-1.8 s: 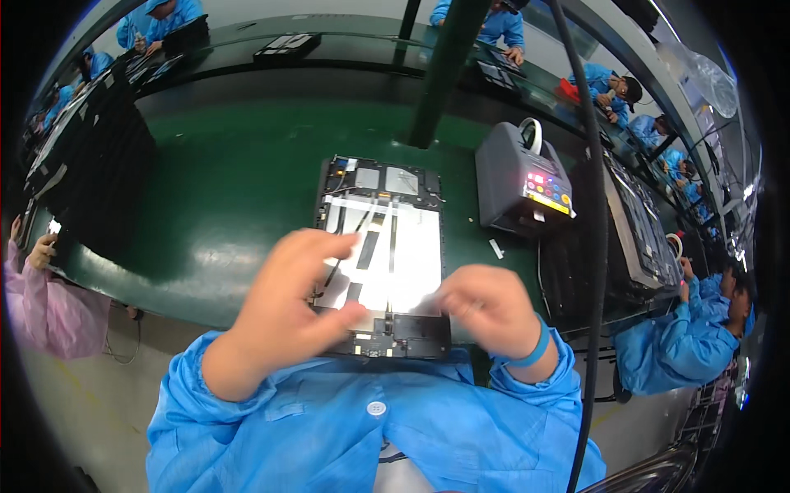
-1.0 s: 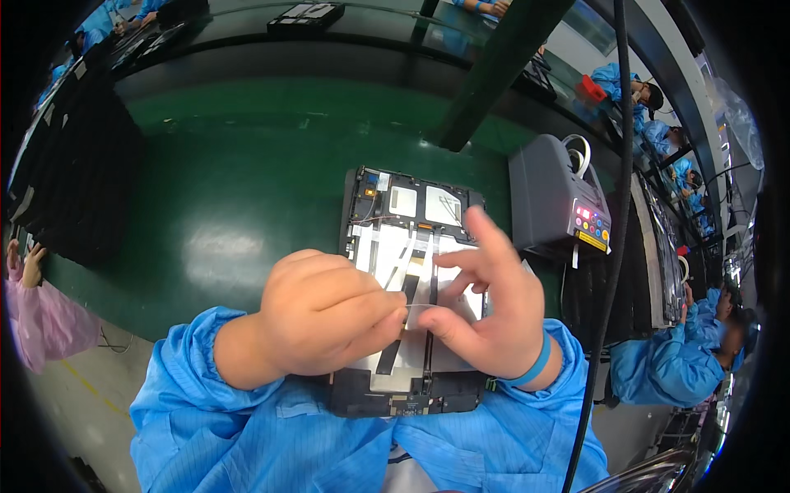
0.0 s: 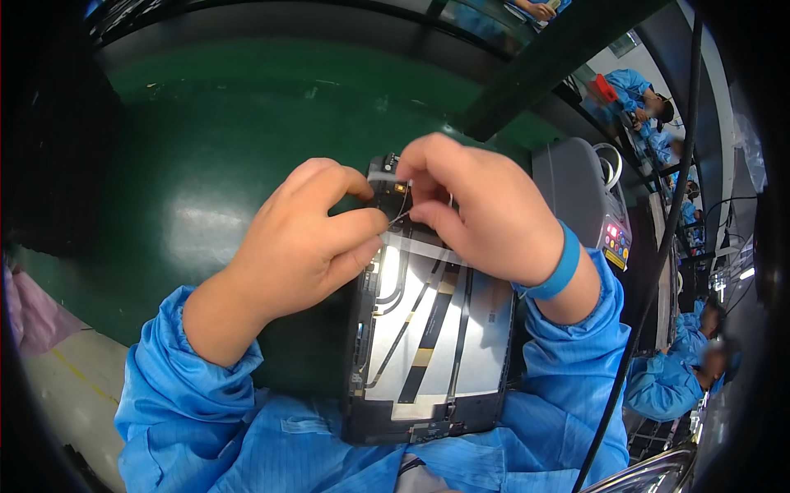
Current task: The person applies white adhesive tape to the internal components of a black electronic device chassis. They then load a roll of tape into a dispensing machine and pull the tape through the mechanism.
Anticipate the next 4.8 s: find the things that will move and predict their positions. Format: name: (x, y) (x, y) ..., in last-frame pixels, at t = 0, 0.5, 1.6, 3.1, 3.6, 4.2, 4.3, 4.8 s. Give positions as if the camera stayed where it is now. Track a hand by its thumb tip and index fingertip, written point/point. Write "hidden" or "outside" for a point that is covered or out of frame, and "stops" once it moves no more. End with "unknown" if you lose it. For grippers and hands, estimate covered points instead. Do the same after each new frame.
short white tape strip: (404, 194) (406, 156) (425, 193) (443, 212) hidden hidden hidden hidden
short white tape strip: (597, 272) (597, 272) (597, 272) (597, 272) (576, 237) (544, 191) (526, 171) (501, 233)
left hand: (366, 246)/(375, 227) (369, 239)/(389, 216) (370, 238)/(390, 218) (447, 363)/(451, 350) (466, 232)/(477, 220) (481, 255)/(500, 243) (479, 250)/(498, 238) (466, 246)/(488, 229)
right hand: (416, 213)/(410, 173) (419, 197)/(422, 163) (432, 171)/(430, 185) (500, 337)/(507, 317) (592, 259)/(575, 265) (525, 228)/(527, 195) (503, 220)/(505, 179) (517, 246)/(516, 240)

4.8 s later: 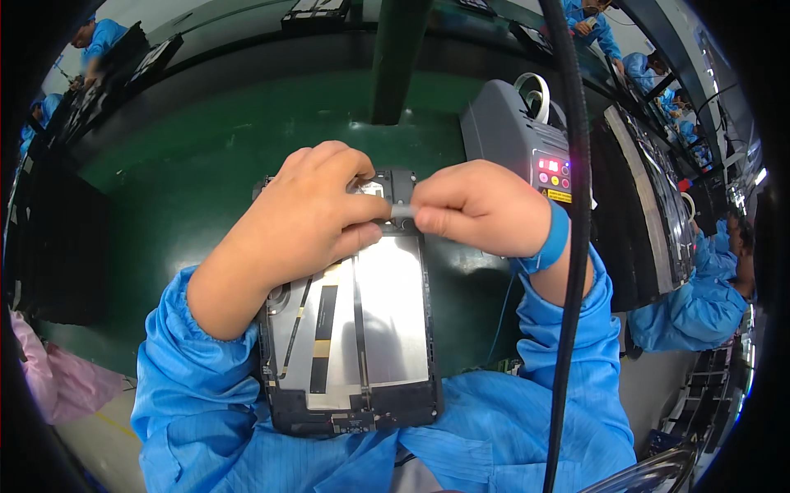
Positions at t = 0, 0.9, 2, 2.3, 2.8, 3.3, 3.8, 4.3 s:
black tablet chassis with silver panel: (346, 302) (346, 302) (346, 302) (346, 302) (346, 302) (346, 302) (324, 330) (163, 265)
short white tape strip: hidden hidden hidden hidden hidden hidden (235, 226) (126, 207)
short white tape strip: (402, 211) hidden hidden (413, 213) (411, 213) (400, 200) (381, 227) (185, 201)
left hand: (366, 234)/(383, 212) (359, 227)/(377, 212) (376, 221)/(380, 212) (386, 225)/(378, 218) (385, 224)/(375, 218) (359, 236)/(368, 199) (227, 417)/(221, 288) (125, 311)/(117, 256)
right hand: (417, 219)/(421, 213) (399, 210)/(417, 199) (408, 214)/(417, 210) (422, 213)/(429, 210) (418, 204)/(423, 214) (413, 189)/(427, 179) (415, 386)/(407, 271) (411, 371)/(431, 308)

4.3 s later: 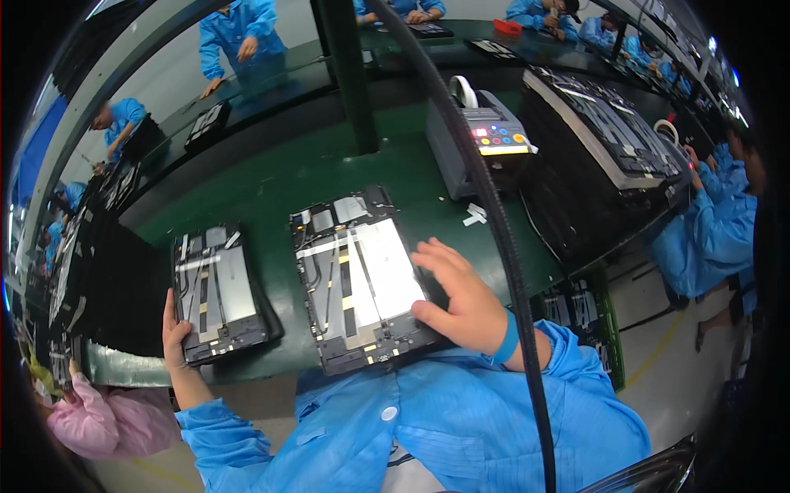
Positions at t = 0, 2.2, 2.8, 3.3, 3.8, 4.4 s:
left hand: (187, 327)/(177, 290) (90, 349)/(106, 225) (343, 350)/(312, 294) (352, 342)/(325, 290) (343, 344)/(318, 295) (337, 339)/(316, 293)
right hand: (414, 311)/(417, 257) (422, 276)/(426, 225) (421, 292)/(425, 260) (440, 287)/(438, 264) (423, 287)/(424, 264) (423, 292)/(425, 269)

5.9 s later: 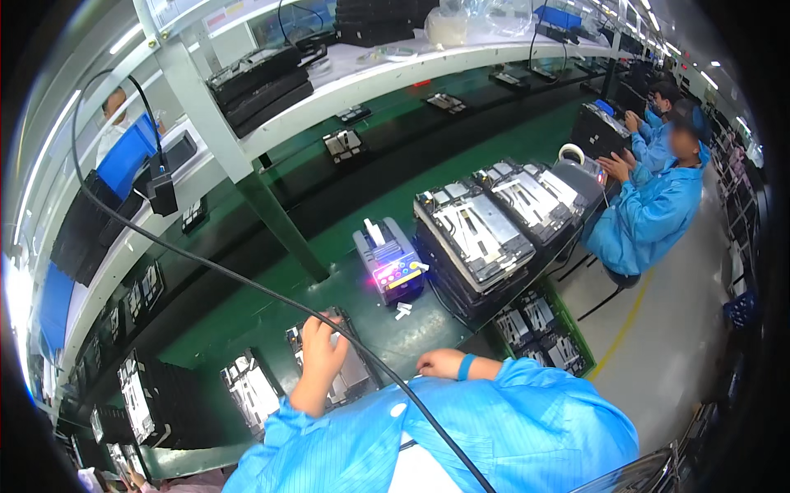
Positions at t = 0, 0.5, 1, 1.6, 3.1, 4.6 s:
pair of thin white tape rolls: (374, 234) (374, 234) (374, 234) (374, 234) (370, 237) (384, 204)
left hand: (345, 337)/(338, 322) (383, 292)/(368, 267) (380, 291)/(366, 270) (385, 279)/(366, 253) (405, 293)/(359, 264) (384, 279)/(360, 261)
right hand: (421, 373)/(419, 368) (407, 250)/(408, 248) (392, 246)/(392, 243) (366, 256)/(376, 251) (368, 248)/(374, 245) (387, 191)/(385, 200)

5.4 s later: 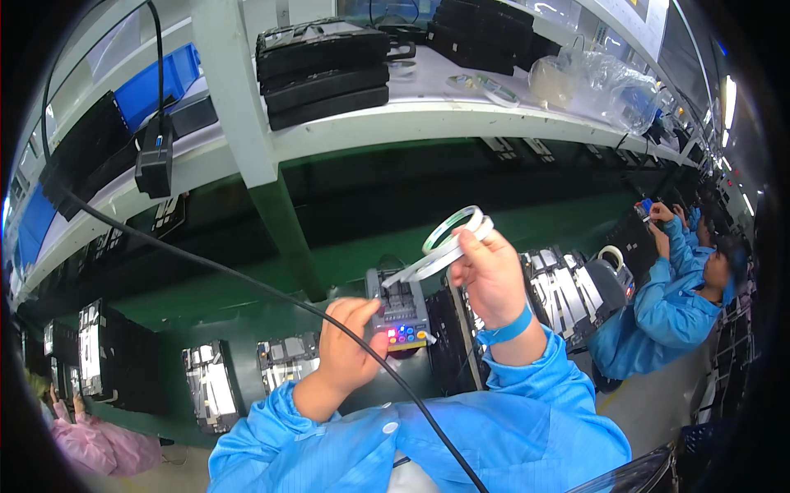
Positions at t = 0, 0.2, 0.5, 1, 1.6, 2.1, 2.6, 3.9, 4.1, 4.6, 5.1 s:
pair of thin white tape rolls: (457, 234) (407, 285) (390, 332) (382, 327) (409, 89) (422, 80) (422, 80) hidden hidden hidden hidden
clear plastic bag of tape rolls: (590, 86) (590, 86) (590, 86) (590, 86) (590, 86) (595, 89) (556, 84) (397, 401) (397, 415) (391, 431) (395, 406)
left hand: (388, 334)/(374, 299) (416, 345)/(391, 288) (396, 421)/(391, 354) (403, 448)/(380, 386) (361, 332)/(330, 272) (349, 365)/(342, 344) (343, 377)/(338, 365) (365, 420)/(357, 388) (382, 434)/(379, 395) (355, 428)/(379, 415) (392, 378)/(403, 372)
right hand: (464, 231)/(454, 235) (412, 288)/(397, 290) (422, 325)/(398, 350) (396, 395)/(373, 326) (432, 73)/(439, 87) (542, 51)/(578, 42) (587, 74)/(581, 74) (416, 436)/(408, 419) (405, 456)/(378, 439) (414, 444)/(414, 435) (409, 415)/(395, 402)

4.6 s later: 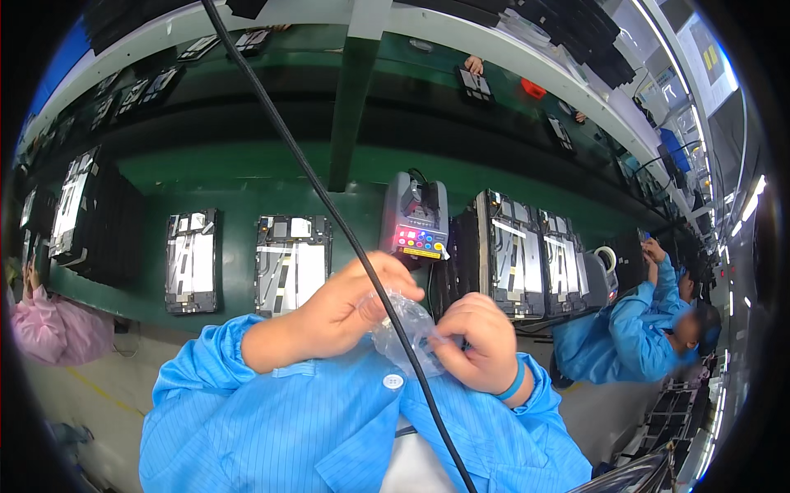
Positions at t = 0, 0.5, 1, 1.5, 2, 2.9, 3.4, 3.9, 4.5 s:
clear plastic bag of tape rolls: (401, 330) (409, 305) (401, 308) (396, 302) (403, 301) (424, 324) (423, 320) (421, 323) (442, 321)
left hand: (392, 304)/(416, 296) (441, 257)/(454, 254) (397, 287)/(410, 252) (348, 313)/(356, 285) (365, 312)/(362, 267) (389, 340)/(395, 289) (385, 329)/(388, 280) (395, 340)/(405, 313) (399, 322)/(409, 293)
right hand: (435, 343)/(442, 330) (434, 311)/(422, 293) (375, 311)/(373, 305) (366, 306)/(358, 297) (377, 310)/(378, 306) (396, 331)/(401, 327) (415, 324)/(403, 318) (393, 324)/(387, 297) (401, 318)/(395, 301)

